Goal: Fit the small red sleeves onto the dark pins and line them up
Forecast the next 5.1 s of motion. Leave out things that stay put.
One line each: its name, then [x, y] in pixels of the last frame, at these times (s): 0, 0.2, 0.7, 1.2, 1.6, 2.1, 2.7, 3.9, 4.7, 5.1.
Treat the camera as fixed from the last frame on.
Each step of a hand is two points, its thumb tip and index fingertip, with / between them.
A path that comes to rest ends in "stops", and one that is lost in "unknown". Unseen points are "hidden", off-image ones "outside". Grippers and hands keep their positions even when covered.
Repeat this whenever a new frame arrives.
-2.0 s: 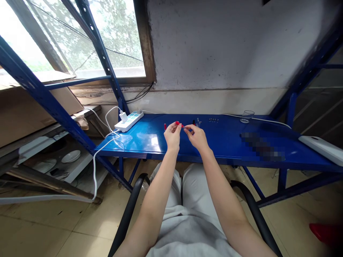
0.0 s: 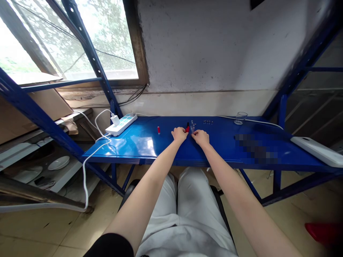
small red sleeve: [159, 129] [159, 129] [159, 129] [159, 129] [163, 131] [167, 130] [175, 122] [178, 119] [187, 133] [187, 132]
translucent gray pin: [159, 133] [159, 133] [159, 133] [159, 133] [163, 131] [169, 128] [179, 123] [192, 122] [194, 135] [194, 135]
left hand: [188, 132]/[186, 133] [189, 132]/[187, 134] [187, 131]/[183, 130] [160, 125]/[157, 125] [161, 132]/[159, 129] [167, 131]/[167, 131] [179, 123]/[179, 123] [181, 120]/[180, 121] [189, 135]/[186, 137] [187, 135]/[185, 130]
right hand: [193, 134]/[193, 135] [193, 134]/[193, 136] [193, 135]/[194, 136] [196, 131]/[196, 129] [197, 131]/[196, 130] [197, 130]/[196, 129] [185, 124]/[181, 130] [192, 127]/[193, 129] [194, 137]/[195, 138] [194, 137]/[195, 138]

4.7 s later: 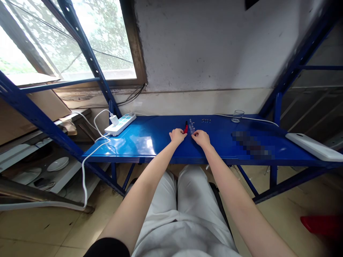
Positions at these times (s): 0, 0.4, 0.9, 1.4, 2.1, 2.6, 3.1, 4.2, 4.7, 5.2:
small red sleeve: [185, 131] [186, 130] [185, 131] [183, 133] [169, 130] [167, 130] [167, 130] [161, 134] [172, 129] [172, 130]
translucent gray pin: [192, 133] [192, 133] [192, 133] [192, 133] [175, 133] [173, 133] [173, 133] [175, 132] stops
left hand: [187, 133]/[184, 135] [186, 133]/[183, 129] [183, 132]/[185, 130] [181, 132]/[182, 132] [166, 129]/[165, 129] [164, 130]/[164, 129] [164, 131]/[164, 130] [161, 135]/[161, 134] [171, 130]/[174, 128] [169, 131]/[171, 129]
right hand: [192, 135]/[193, 136] [192, 135]/[194, 136] [193, 135]/[193, 136] [193, 135]/[193, 136] [177, 136]/[178, 137] [175, 135]/[176, 137] [175, 136]/[176, 137] [176, 136]/[178, 138] stops

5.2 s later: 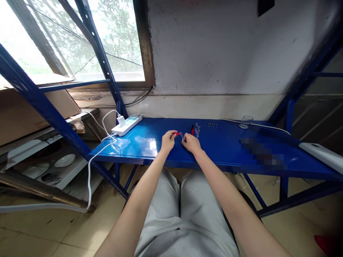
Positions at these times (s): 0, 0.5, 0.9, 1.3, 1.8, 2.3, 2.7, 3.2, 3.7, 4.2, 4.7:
small red sleeve: [178, 133] [177, 134] [178, 134] [178, 135] [172, 135] [175, 134] [176, 135] [178, 136] [178, 134] [177, 133] [166, 131]
left hand: [175, 134]/[177, 132] [174, 133]/[177, 131] [174, 135]/[180, 129] [175, 136]/[180, 132] [173, 134]/[175, 134] [173, 133]/[172, 132] [173, 132]/[172, 133] [177, 134]/[176, 135] [180, 136]/[178, 133] [180, 136]/[177, 138] [167, 134]/[165, 135]

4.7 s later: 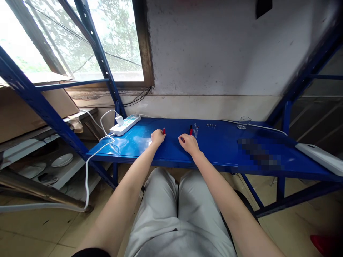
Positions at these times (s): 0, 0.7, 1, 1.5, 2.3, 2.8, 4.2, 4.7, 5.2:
small red sleeve: [191, 132] [191, 132] [191, 132] [191, 134] [182, 133] [185, 134] [187, 132] [187, 134] [169, 131]
translucent gray pin: hidden [195, 135] [195, 135] [196, 135] [195, 134] [189, 134] hidden hidden [169, 134]
left hand: [165, 135]/[163, 136] [182, 133]/[184, 128] [188, 138]/[192, 129] [189, 136]/[192, 133] [180, 133]/[179, 134] [182, 134]/[181, 134] [184, 137]/[187, 131] [184, 131]/[185, 131] [168, 127]/[168, 129]
right hand: [179, 138]/[179, 140] [203, 132]/[203, 131] [199, 137]/[199, 138] [195, 137]/[197, 138] [195, 136]/[196, 138] [192, 136]/[190, 137] [188, 135]/[190, 138] [187, 136]/[188, 138] [186, 137]/[187, 137]

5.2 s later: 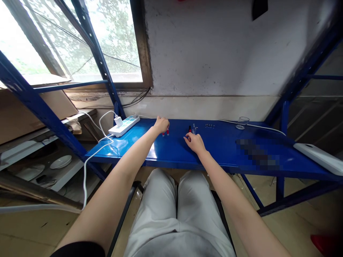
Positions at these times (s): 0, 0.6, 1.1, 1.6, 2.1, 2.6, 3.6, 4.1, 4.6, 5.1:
small red sleeve: [190, 133] [190, 133] [190, 133] [190, 133] [190, 133] [188, 133] [180, 133] stops
translucent gray pin: hidden hidden hidden [193, 131] [193, 131] [193, 134] [188, 130] [187, 133] stops
left hand: [166, 128]/[167, 130] [168, 130]/[168, 131] [167, 130]/[167, 130] [175, 127]/[177, 125] [187, 135]/[191, 127] [186, 133]/[188, 134] [179, 134]/[178, 134] [178, 134]/[177, 134] stops
right hand: [185, 137]/[185, 138] [185, 137]/[186, 139] [185, 138]/[186, 140] [194, 133]/[193, 136] [195, 137]/[194, 137] [193, 137]/[191, 136] [190, 134]/[189, 135] [192, 132]/[192, 133] stops

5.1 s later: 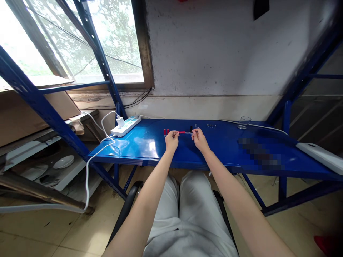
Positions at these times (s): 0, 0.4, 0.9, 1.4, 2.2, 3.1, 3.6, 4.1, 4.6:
small red sleeve: [182, 132] [188, 133] [187, 134] [191, 133] [172, 132] stops
translucent gray pin: [189, 133] [191, 133] hidden hidden [172, 135] stops
left hand: [178, 133]/[179, 132] [184, 138]/[185, 131] [184, 135]/[184, 133] [187, 133]/[187, 132] [168, 131]/[172, 130] [170, 130]/[173, 129] [184, 128]/[187, 123] [190, 134]/[194, 127] [189, 132]/[190, 131]
right hand: [194, 132]/[192, 132] [193, 132]/[192, 132] [192, 133]/[190, 132] [194, 132]/[191, 132] [193, 134]/[191, 133] [194, 133]/[192, 134] [207, 130]/[204, 128] [199, 137]/[195, 134] [193, 136]/[193, 134]

